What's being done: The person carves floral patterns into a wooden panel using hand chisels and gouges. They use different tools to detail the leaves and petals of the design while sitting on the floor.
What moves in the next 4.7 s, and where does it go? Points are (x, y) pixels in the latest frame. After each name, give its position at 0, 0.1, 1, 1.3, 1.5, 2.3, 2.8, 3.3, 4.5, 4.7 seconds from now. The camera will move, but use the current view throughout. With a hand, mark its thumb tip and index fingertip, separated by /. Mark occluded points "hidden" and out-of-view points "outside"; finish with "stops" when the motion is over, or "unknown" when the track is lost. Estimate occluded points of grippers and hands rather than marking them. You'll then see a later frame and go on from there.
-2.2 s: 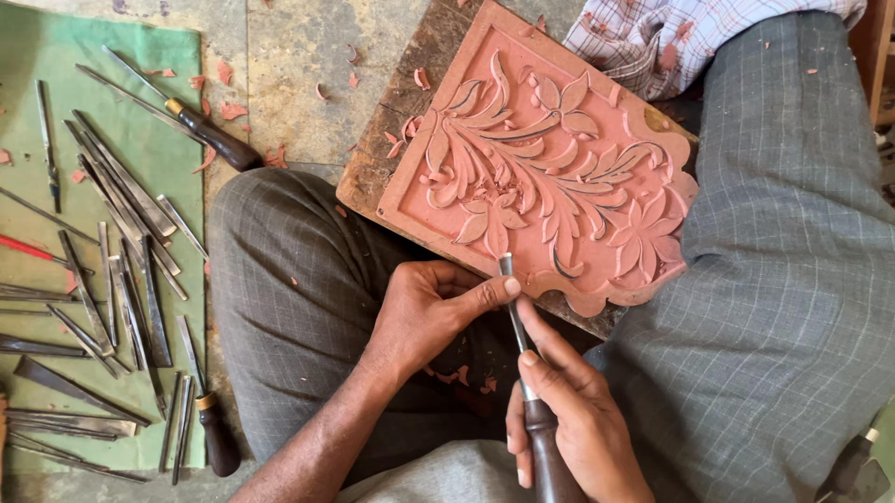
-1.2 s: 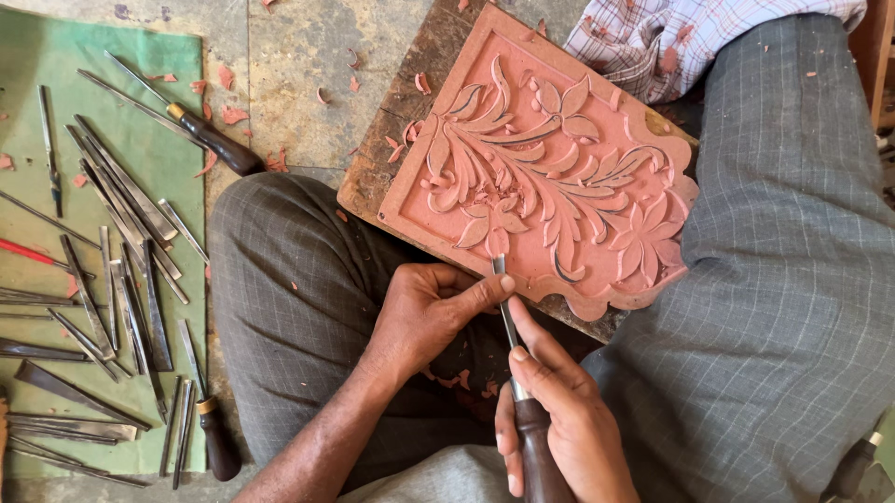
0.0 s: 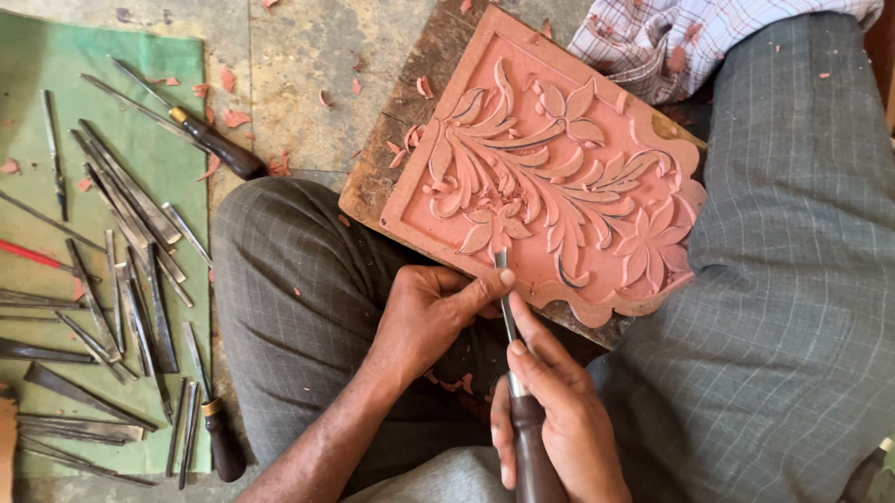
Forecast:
steel gouge with dark wooden handle: (524, 401) (520, 391) (525, 396) (521, 378) (533, 399) (524, 377) (540, 409) (523, 385) (526, 382) (534, 388)
right hand: (521, 349)/(507, 292) (514, 336)/(506, 282) (515, 338)/(505, 289) (514, 330)/(506, 270) (523, 350)/(509, 294) (522, 331)/(516, 271) (530, 357)/(511, 308) (514, 335)/(503, 281) (517, 331)/(506, 275) (519, 336)/(506, 284)

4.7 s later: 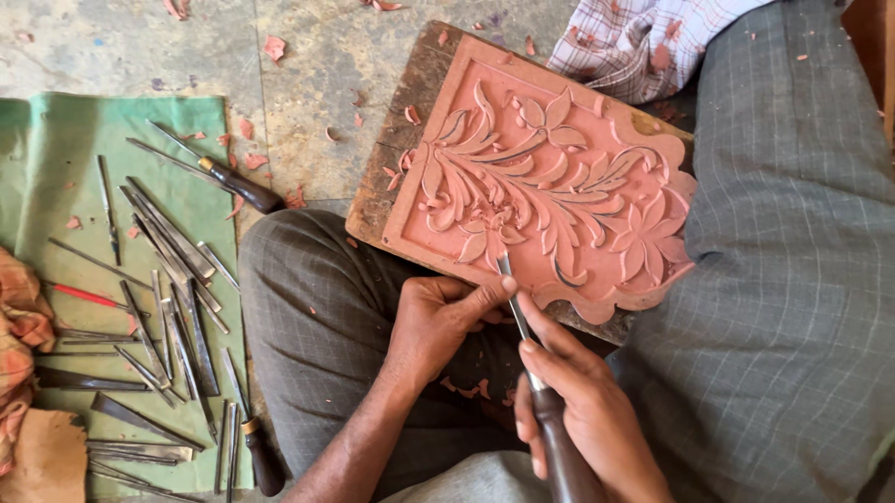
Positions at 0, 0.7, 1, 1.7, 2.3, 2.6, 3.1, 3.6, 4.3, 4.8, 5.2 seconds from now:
steel gouge with dark wooden handle: (544, 394) (544, 391) (539, 386) (539, 386) (549, 411) (551, 411) (552, 409) (549, 401) (551, 404) stops
left hand: (506, 283)/(505, 296) (506, 280)/(506, 295) (498, 276)/(503, 294) (499, 278)/(503, 301) (513, 304)/(501, 314) (509, 303)/(499, 319) (511, 302)/(498, 319) (505, 291)/(503, 306) (506, 295)/(499, 307) (507, 297)/(500, 307) (508, 302)/(491, 328)
right hand: (524, 343)/(511, 292) (528, 344)/(514, 297) (523, 338)/(507, 284) (519, 335)/(506, 283) (533, 362)/(518, 312) (534, 358)/(516, 312) (534, 360)/(515, 310) (534, 355)/(516, 303) (532, 353)/(516, 308) (529, 357)/(510, 300) (529, 358)/(512, 310)

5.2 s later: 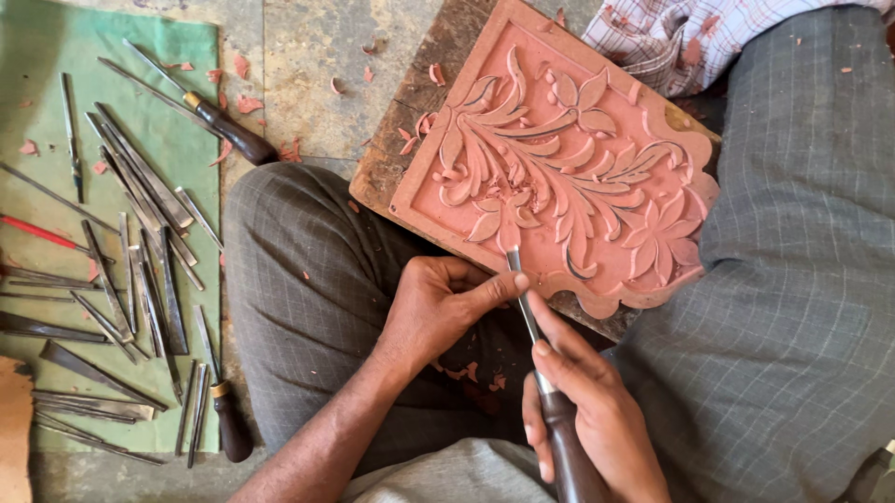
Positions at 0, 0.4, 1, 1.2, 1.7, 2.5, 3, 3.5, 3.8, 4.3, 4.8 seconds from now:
steel gouge with dark wooden handle: (554, 394) (553, 400) (542, 395) (538, 388) (539, 388) (540, 381) (548, 396) (550, 400) (544, 378) (549, 389) (550, 397)
left hand: (518, 283)/(495, 307) (516, 286)/(499, 302) (510, 281)/(502, 296) (509, 270)/(509, 288) (511, 271)/(508, 290) (509, 267)/(505, 286) (515, 280)/(509, 287) (515, 284)/(501, 296) (505, 265)/(504, 287) (515, 273)/(507, 289) (514, 284)/(502, 297)

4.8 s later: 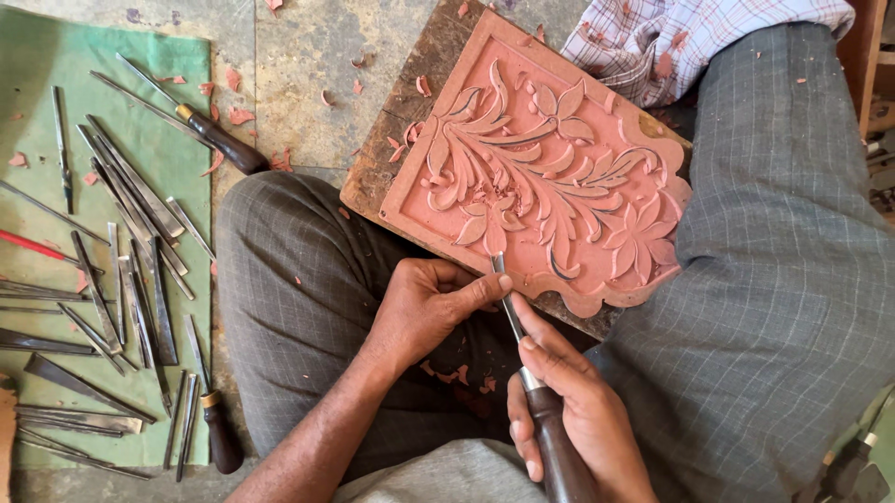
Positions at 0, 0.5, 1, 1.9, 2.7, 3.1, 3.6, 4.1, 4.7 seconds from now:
steel gouge with dark wooden handle: (538, 393) (521, 376) (522, 377) (524, 383) (524, 388) (518, 375) (515, 367) (527, 385) (530, 392)
left hand: (501, 285)/(491, 298) (492, 264)/(492, 291) (491, 266)/(491, 292) (492, 267)/(494, 283) (497, 275)/(494, 293) (491, 265)/(492, 289) (486, 255)/(492, 285) (494, 274)/(492, 291) (498, 281)/(491, 295)
right hand: (529, 344)/(506, 296) (513, 329)/(508, 279) (516, 326)/(504, 280) (517, 333)/(500, 282) (519, 340)/(504, 292) (512, 325)/(506, 280) (511, 315)/(497, 268) (527, 338)/(507, 296) (525, 346)/(505, 299)

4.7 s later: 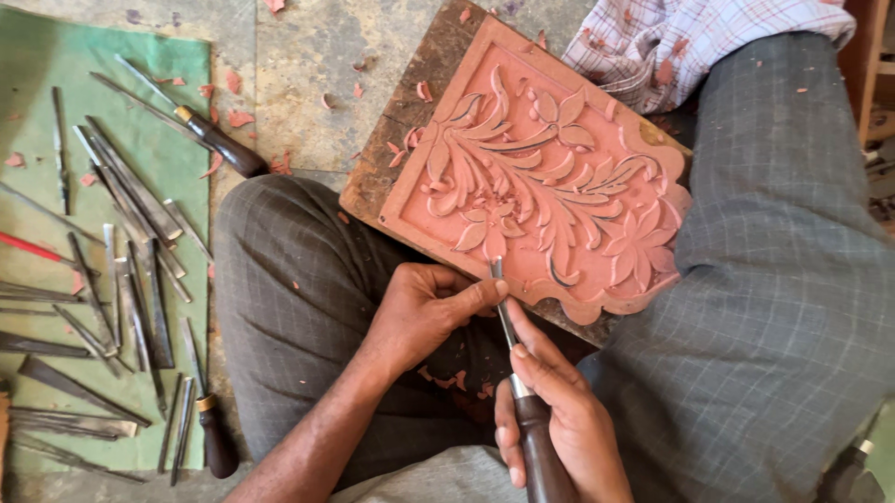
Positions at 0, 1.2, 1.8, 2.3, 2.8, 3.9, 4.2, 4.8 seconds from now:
steel gouge with dark wooden handle: (529, 400) (526, 395) (526, 391) (523, 383) (531, 397) (532, 396) (517, 378) (523, 379)
left hand: (497, 288)/(490, 302) (495, 282)/(492, 297) (495, 281)/(490, 301) (492, 276)/(491, 296) (498, 286)/(491, 302) (495, 284)/(492, 300) (487, 268)/(489, 294) (484, 268)/(488, 295)
right hand: (524, 353)/(504, 306) (525, 348)/(507, 298) (522, 341)/(507, 297) (517, 335)/(508, 293) (521, 350)/(504, 303) (524, 347)/(505, 306) (511, 328)/(503, 285) (514, 336)/(506, 286)

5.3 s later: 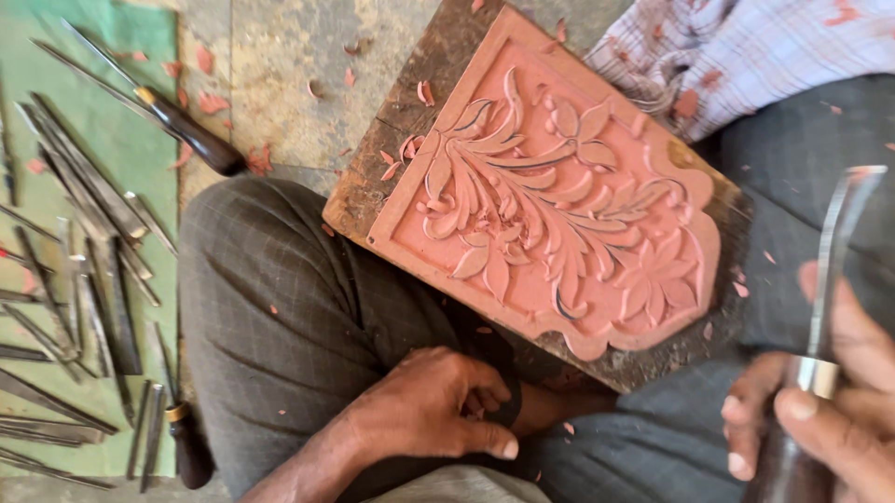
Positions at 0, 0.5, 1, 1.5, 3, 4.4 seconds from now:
steel gouge with dark wooden handle: (814, 363) (774, 337) outside outside (765, 133) (458, 334)
pink carved floral panel: (543, 189) (543, 189) (543, 189) (543, 189) (564, 172) (578, 162)
worn brown wooden work block: (392, 126) (392, 126) (392, 126) (392, 126) (413, 70) (444, 46)
left hand: (509, 455)/(499, 403) (535, 433)/(521, 390) (494, 354)/(475, 263) (523, 335)/(481, 260) (487, 254)/(386, 186) (485, 209)/(370, 96)
right hand: (795, 398)/(823, 285) (719, 398)/(765, 303) (824, 473)/(878, 396) outside/(818, 432) (745, 183)/(737, 155) (473, 293)/(486, 232)

